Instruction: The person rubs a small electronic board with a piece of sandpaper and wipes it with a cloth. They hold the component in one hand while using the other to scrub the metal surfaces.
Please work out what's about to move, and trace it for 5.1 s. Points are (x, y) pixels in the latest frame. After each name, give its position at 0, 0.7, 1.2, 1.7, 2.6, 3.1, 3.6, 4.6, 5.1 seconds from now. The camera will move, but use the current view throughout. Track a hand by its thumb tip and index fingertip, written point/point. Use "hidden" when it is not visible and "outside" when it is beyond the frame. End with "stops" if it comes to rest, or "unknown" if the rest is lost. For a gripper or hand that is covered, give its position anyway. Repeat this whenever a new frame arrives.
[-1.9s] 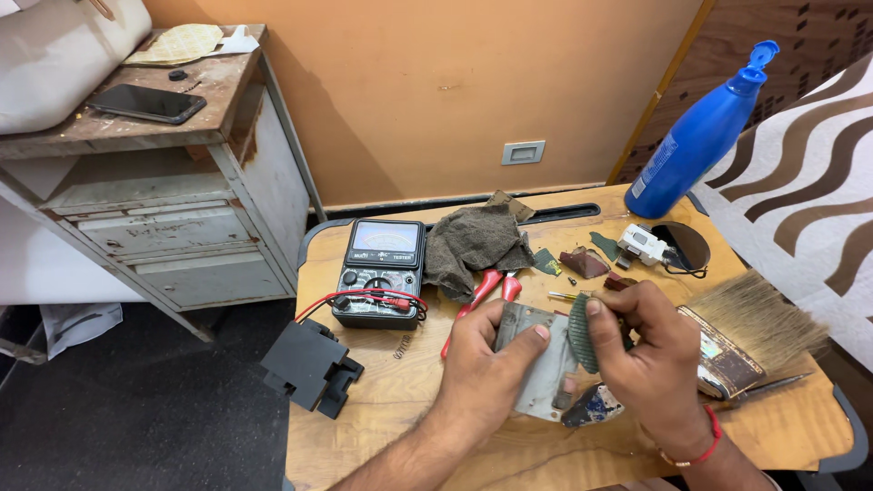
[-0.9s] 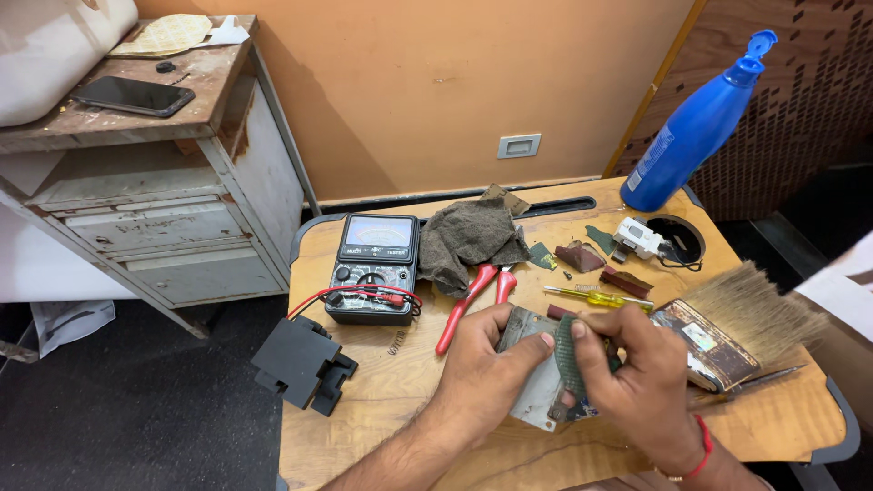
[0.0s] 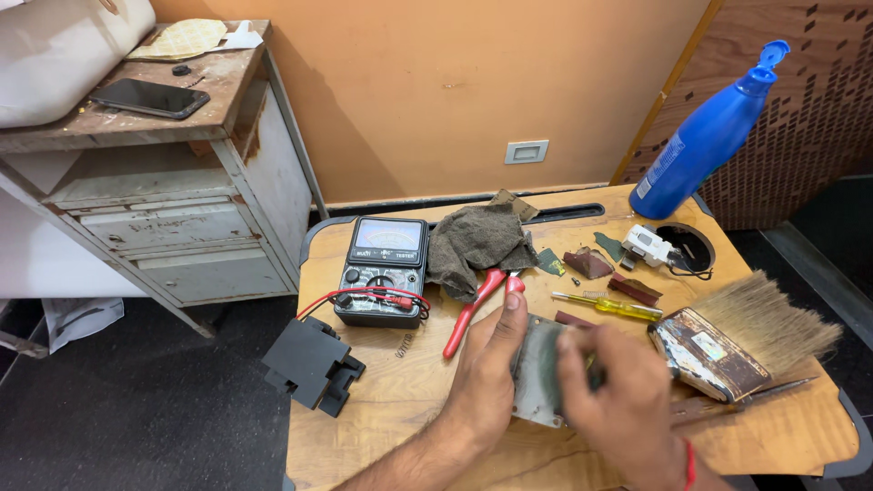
gray component with metal plate: (539, 372) (541, 353) (535, 367) (533, 366) (546, 346) (544, 351) (535, 344) (536, 342) (539, 356)
green sandpaper piece: (552, 364) (532, 379) (555, 344) (539, 359) (564, 315) (560, 346) (563, 333) (523, 368) (561, 329)
left hand: (507, 295)/(561, 313) (490, 287)/(535, 326) (490, 299)/(541, 316) (499, 294)/(544, 343) (508, 294)/(550, 292) (503, 298)/(571, 295) (501, 292)/(557, 297) (504, 294)/(556, 304) (515, 302)/(562, 327)
right hand: (569, 331)/(584, 340) (545, 350)/(556, 354) (565, 318)/(579, 328) (551, 330)/(564, 339) (577, 285)/(598, 280) (569, 313)/(587, 317) (571, 302)/(586, 311) (541, 330)/(555, 338) (564, 313)/(583, 327)

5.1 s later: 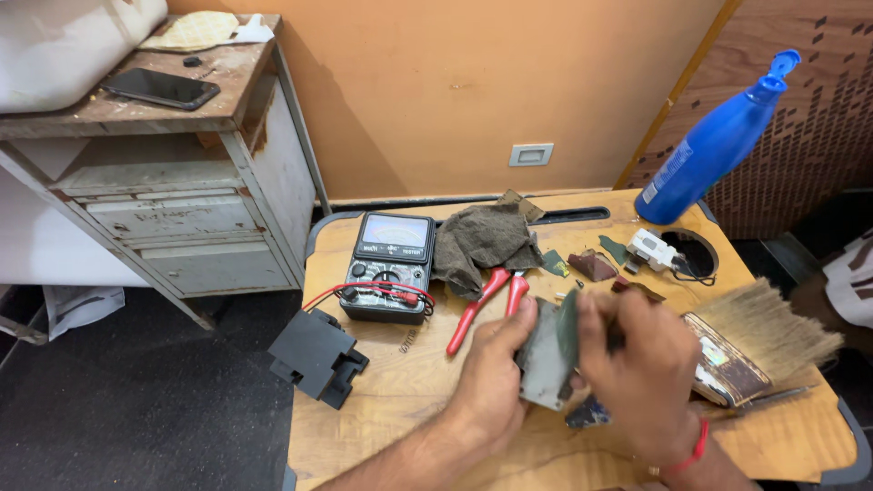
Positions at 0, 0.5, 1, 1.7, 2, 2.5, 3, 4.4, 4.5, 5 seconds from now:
gray component with metal plate: (546, 355) (540, 345) (538, 349) (539, 345) (540, 348) (545, 348) (546, 362) (544, 333) (537, 342) (533, 346)
green sandpaper piece: (569, 329) (538, 356) (542, 349) (532, 356) (538, 355) (535, 363) (562, 323) (525, 380) (537, 352) (541, 336)
left hand: (523, 301)/(570, 327) (518, 303)/(561, 309) (516, 301)/(561, 310) (520, 300)/(564, 311) (519, 305)/(561, 313) (527, 310)/(567, 326) (531, 309)/(569, 341) (517, 296)/(566, 289) stops
right hand: (572, 313)/(591, 327) (552, 329)/(572, 343) (554, 320)/(576, 338) (550, 330)/(573, 352) (554, 329)/(577, 348) (556, 327)/(571, 337) (571, 305)/(586, 320) (542, 338)/(557, 347) (553, 327)/(564, 335) (556, 315)/(570, 325)

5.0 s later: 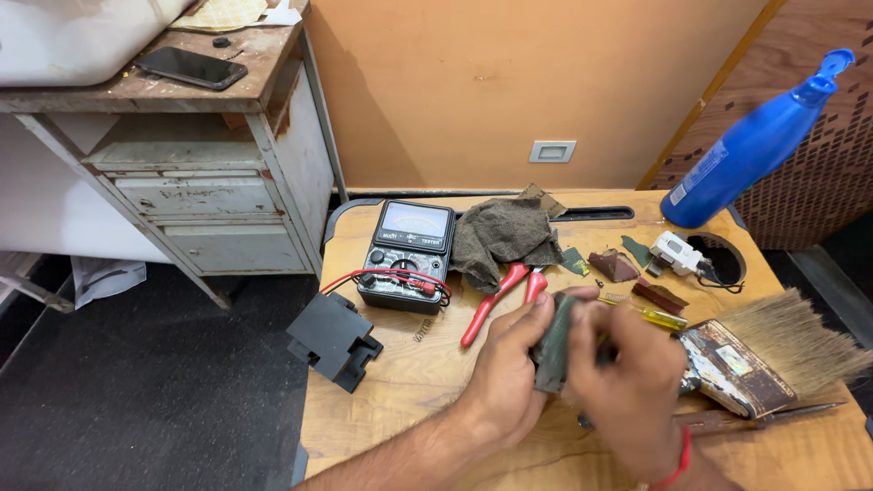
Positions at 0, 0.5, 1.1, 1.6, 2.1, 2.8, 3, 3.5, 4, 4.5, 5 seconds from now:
gray component with metal plate: (551, 346) (560, 334) (555, 338) (560, 334) (556, 352) (562, 332) (554, 334) (552, 333) (550, 347) stops
green sandpaper piece: (559, 337) (552, 364) (552, 350) (540, 375) (574, 332) (544, 371) (549, 350) (539, 356) (565, 324) (580, 319) (559, 354)
left hand: (539, 297)/(591, 294) (539, 299)/(589, 292) (528, 296)/(580, 292) (528, 291)/(585, 293) (541, 299)/(594, 308) (536, 293)/(591, 290) (529, 294)/(581, 286) (518, 293)/(576, 289) (534, 296)/(585, 307) (531, 291)/(587, 296) (525, 294)/(583, 295)
right hand: (576, 317)/(591, 327) (571, 332)/(585, 340) (571, 317)/(584, 330) (554, 341)/(569, 349) (587, 311)/(605, 322) (560, 342)/(573, 351) (569, 320)/(580, 330) (562, 319)/(575, 327) (581, 296)/(598, 316) (596, 296)/(616, 317) (577, 321)/(594, 335)

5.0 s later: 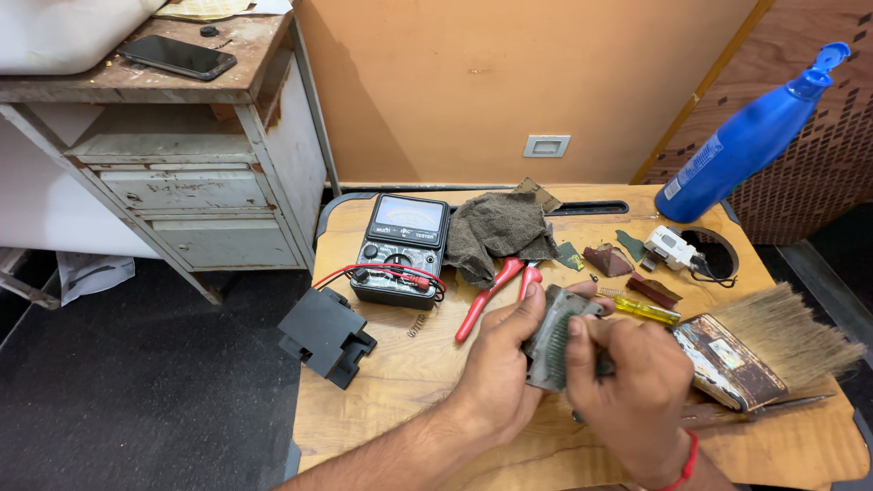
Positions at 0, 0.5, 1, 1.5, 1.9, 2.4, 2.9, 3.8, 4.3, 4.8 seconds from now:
gray component with metal plate: (554, 338) (557, 345) (560, 334) (560, 350) (560, 353) (555, 361) (557, 354) stops
green sandpaper piece: (559, 349) (583, 316) (547, 356) (588, 321) (577, 318) (567, 348) (589, 318) (578, 322) (578, 345) (572, 346)
left hand: (526, 289)/(584, 291) (539, 287)/(590, 302) (535, 291)/(588, 297) (534, 292)/(586, 308) (540, 300)/(575, 310) (548, 300)/(583, 317) (538, 301)/(575, 324) (543, 305)/(579, 327) (550, 304)/(587, 316) (546, 300)/(585, 319)
right hand: (578, 317)/(595, 330) (597, 301)/(614, 315) (568, 323)/(587, 341) (597, 297)/(617, 321) (587, 300)/(604, 311) (578, 326)/(595, 330) (596, 300)/(613, 313) (589, 298)/(607, 319) (592, 315)/(609, 333) (593, 312)/(606, 325)

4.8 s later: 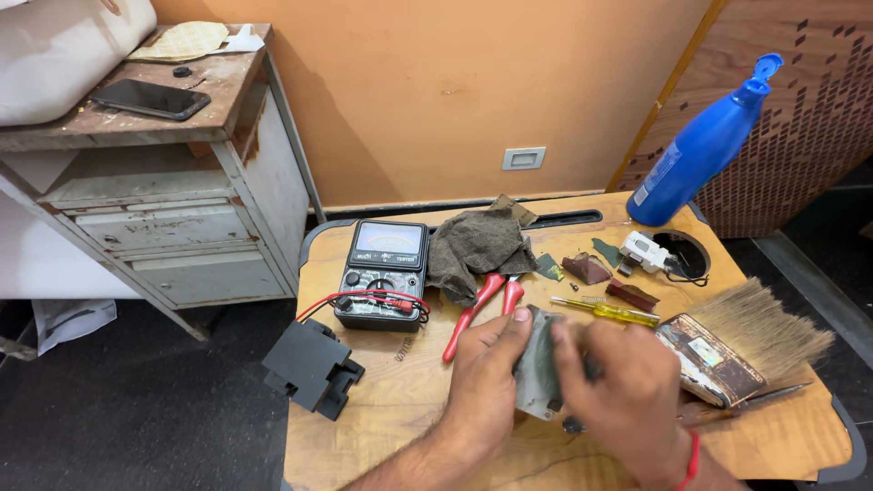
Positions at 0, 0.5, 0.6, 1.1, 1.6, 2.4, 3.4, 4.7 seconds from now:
gray component with metal plate: (539, 364) (550, 378) (542, 372) (553, 378) (553, 369) (541, 366) (528, 357) (532, 364)
green sandpaper piece: (547, 355) (567, 323) (544, 355) (580, 337) (620, 319) (569, 337) (539, 351) (545, 344)
left hand: (519, 311)/(558, 327) (531, 328)/(564, 352) (527, 319)/(562, 338) (539, 330)/(578, 346) (513, 308)/(565, 321) (511, 312)/(563, 324) (507, 306)/(545, 314) (512, 314)/(547, 330)
right hand: (563, 320)/(577, 331) (575, 301)/(592, 321) (560, 324)/(575, 337) (595, 306)/(609, 323) (643, 291)/(650, 297) (585, 308)/(589, 303) (567, 313)/(570, 314) (571, 305)/(577, 297)

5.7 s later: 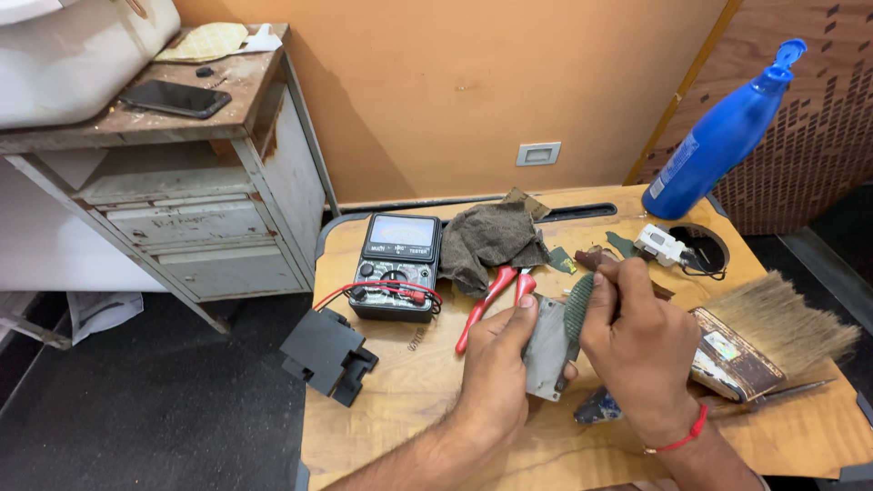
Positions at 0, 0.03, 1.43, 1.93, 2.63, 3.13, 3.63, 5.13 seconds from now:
gray component with metal plate: (548, 349) (548, 350) (542, 336) (538, 332) (538, 341) stops
green sandpaper piece: (578, 308) (576, 310) (569, 312) (538, 348) (553, 326) (563, 319) (542, 343) (550, 340)
left hand: (522, 299)/(559, 316) (522, 301)/(559, 320) (521, 286)/(569, 280) (522, 289)/(567, 282) (524, 296)/(565, 289) (527, 290)/(568, 290) (525, 298)/(563, 297) (523, 295)/(559, 294)
right hand: (586, 285)/(592, 291) (591, 282)/(598, 288) (582, 298)/(593, 296) (555, 316)/(564, 314) (565, 302)/(571, 302) (569, 296)/(577, 303) (554, 318)/(558, 314) (566, 314)/(573, 311)

